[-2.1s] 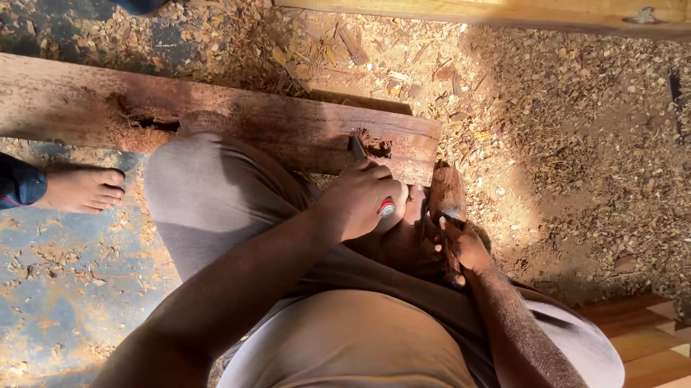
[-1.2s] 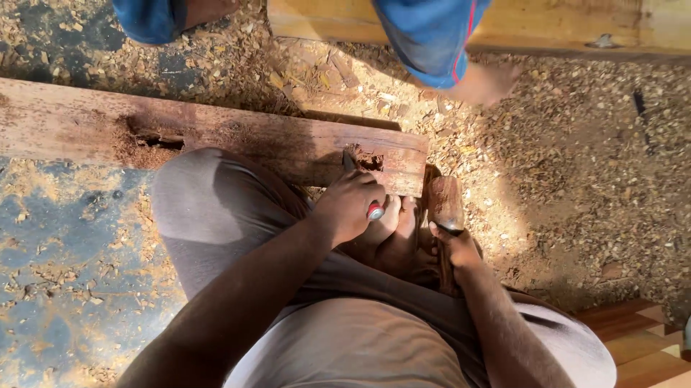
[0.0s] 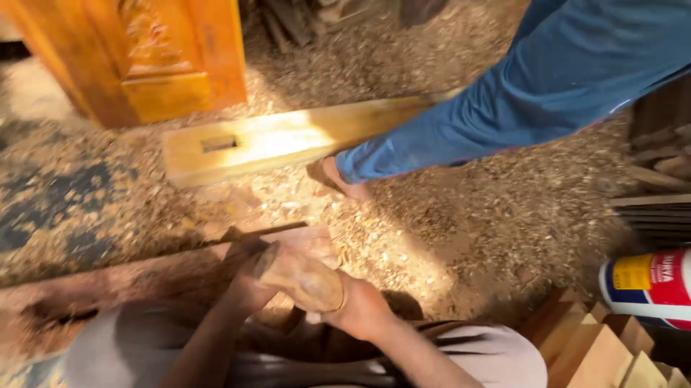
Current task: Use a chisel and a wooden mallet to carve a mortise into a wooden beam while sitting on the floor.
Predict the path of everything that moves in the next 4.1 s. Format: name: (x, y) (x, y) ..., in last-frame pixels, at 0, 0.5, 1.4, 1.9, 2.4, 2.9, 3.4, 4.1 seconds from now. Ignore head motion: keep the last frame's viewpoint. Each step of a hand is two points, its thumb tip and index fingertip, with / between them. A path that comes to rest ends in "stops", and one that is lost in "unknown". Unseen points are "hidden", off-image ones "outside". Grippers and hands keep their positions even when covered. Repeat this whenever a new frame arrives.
chisel with red and black handle: (280, 270) (278, 250) (275, 251) (267, 254) (258, 257) (297, 237) stops
wooden mallet: (303, 282) (316, 248) (325, 269) (323, 261) (321, 273) (346, 276) (349, 286) (348, 277)
left hand: (291, 282)/(286, 256) (295, 259)/(300, 240) (291, 259)/(293, 254) unknown
right hand: (314, 324)/(321, 282) (315, 301)/(327, 252) (328, 313)/(332, 287) (326, 305)/(343, 283) (333, 305)/(345, 277) (343, 314)/(348, 292) (346, 326)/(348, 308) (344, 311)/(359, 269)

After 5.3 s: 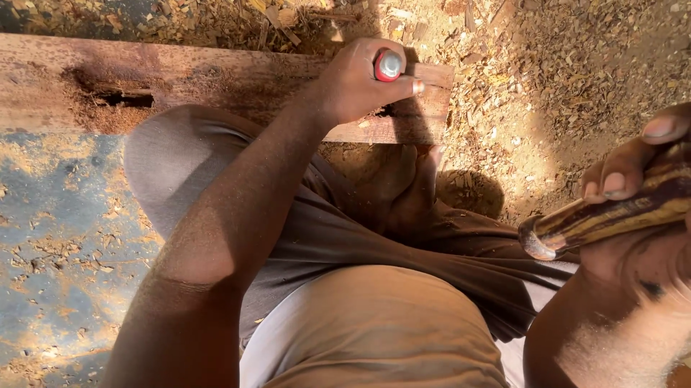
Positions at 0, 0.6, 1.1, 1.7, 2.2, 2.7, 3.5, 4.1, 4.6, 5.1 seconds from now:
chisel with red and black handle: (387, 68) (382, 46) (377, 43) (381, 66) (378, 72) (368, 71) (311, 24) (387, 69) (377, 92) (386, 87)
wooden mallet: (637, 207) (632, 210) (527, 71) (549, 79) (439, 66) outside (490, 147) (483, 151) stops
left hand: (418, 88)/(396, 86) (412, 62)/(393, 43) (400, 64)/(392, 52) (410, 78)/(396, 75) (400, 77)/(393, 61) (399, 80)/(375, 84) (320, 12)/outside (411, 85)/(409, 64) (383, 110)/(393, 99) (399, 103)/(408, 95)
right hand: outside/(664, 166) (690, 230)/(670, 206) (488, 116)/(540, 45) (512, 118)/(556, 76) (446, 145)/(474, 83) (584, 60)/(640, 14) (478, 152)/(469, 165) (472, 153)/(463, 159) stops

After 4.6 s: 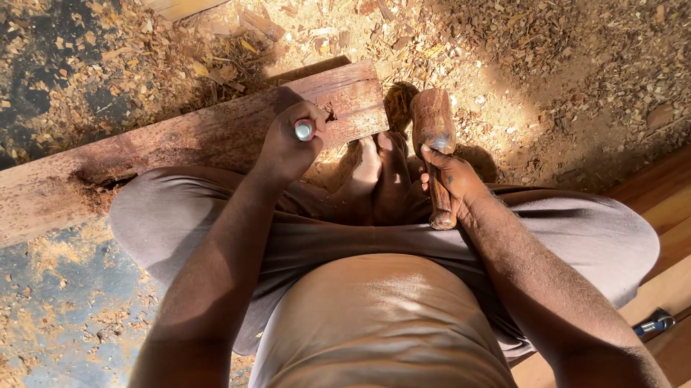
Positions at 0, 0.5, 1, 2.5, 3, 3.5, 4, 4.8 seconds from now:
chisel with red and black handle: (304, 128) (303, 125) (306, 127) (316, 108) (313, 111) (316, 101) (311, 91) (317, 110)
wooden mallet: (436, 141) (437, 142) (437, 142) (364, 30) (417, 3) outside (381, 0) (535, 53)
left hand: (318, 141)/(319, 130) (323, 133)/(322, 126) (324, 136)/(324, 129) (336, 117)/(341, 93) (333, 122)/(328, 111) (339, 126)/(331, 113) stops
right hand: (426, 150)/(425, 159) (425, 151)/(424, 161) (426, 151)/(427, 159) (397, 123)/(417, 52) (398, 96)/outside (409, 102)/(455, 4) (398, 104)/(426, 50) outside

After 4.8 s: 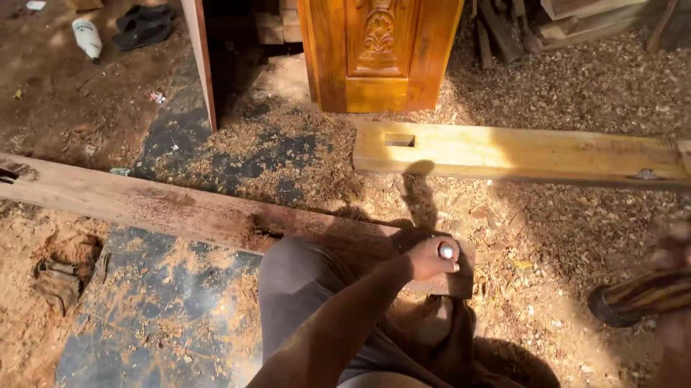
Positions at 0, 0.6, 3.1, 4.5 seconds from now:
chisel with red and black handle: (445, 252) (451, 250) (452, 266) (452, 247)
wooden mallet: (653, 293) (683, 293) (520, 329) (533, 314)
left hand: (458, 271)/(455, 262) (460, 270)/(459, 260) (460, 274)/(459, 268) (470, 258)/(467, 254)
right hand: (685, 268)/(672, 255) (652, 275)/(655, 271) (513, 355)/(511, 358) (515, 334)/(521, 336)

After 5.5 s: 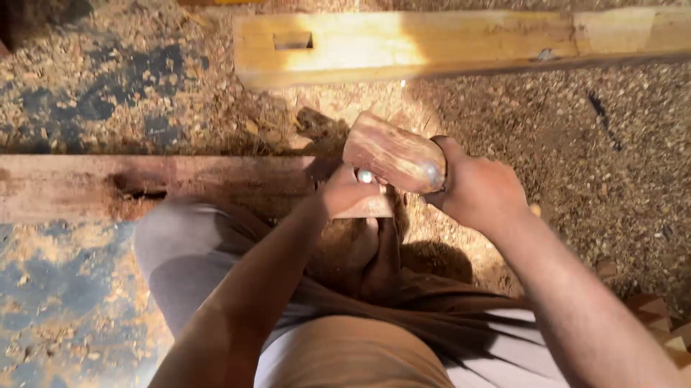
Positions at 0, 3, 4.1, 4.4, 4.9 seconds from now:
chisel with red and black handle: (365, 177) (336, 194) (360, 167) stops
wooden mallet: (399, 156) hidden (432, 232) (432, 232) (505, 178)
left hand: (382, 184)/(379, 156) (327, 204)/(331, 189) (387, 179)/(383, 172) (387, 178)/(386, 171) (385, 186)/(386, 179)

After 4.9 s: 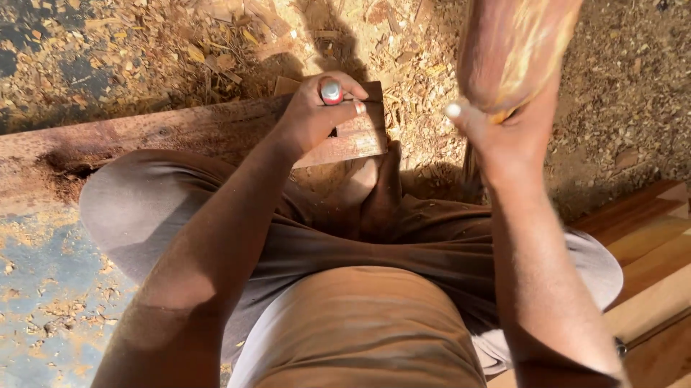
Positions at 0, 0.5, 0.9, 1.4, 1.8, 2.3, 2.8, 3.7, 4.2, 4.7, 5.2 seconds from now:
chisel with red and black handle: (331, 94) (333, 98) (341, 113) (297, 55) (302, 82) (304, 69) (259, 134) (319, 105) (314, 98) (324, 115) (314, 121)
wooden mallet: (507, 70) (446, 57) (399, 74) (431, 167) (431, 166) (425, 163) (426, 164) (428, 163) (427, 161) (448, 117) (358, 97)
left hand: (360, 112)/(360, 104) (359, 113)/(365, 101) (364, 122)/(361, 108) (330, 69)/(311, 55) (328, 86)/(316, 89) (313, 73)/(308, 72) (298, 126)/(294, 116) (343, 114)/(335, 109) (344, 115)/(333, 112) (348, 136)/(340, 128) (352, 130)/(353, 111)
right hand: (447, 111)/(525, 52) (394, 102)/outside (383, 147)/(428, 52) (416, 189)/(422, 174) (415, 188)/(435, 176) (412, 190)/(443, 188) (413, 189)/(444, 180) (413, 187)/(447, 171) (413, 185)/(442, 173) (440, 159)/(475, 120) (392, 183)/(425, 84)

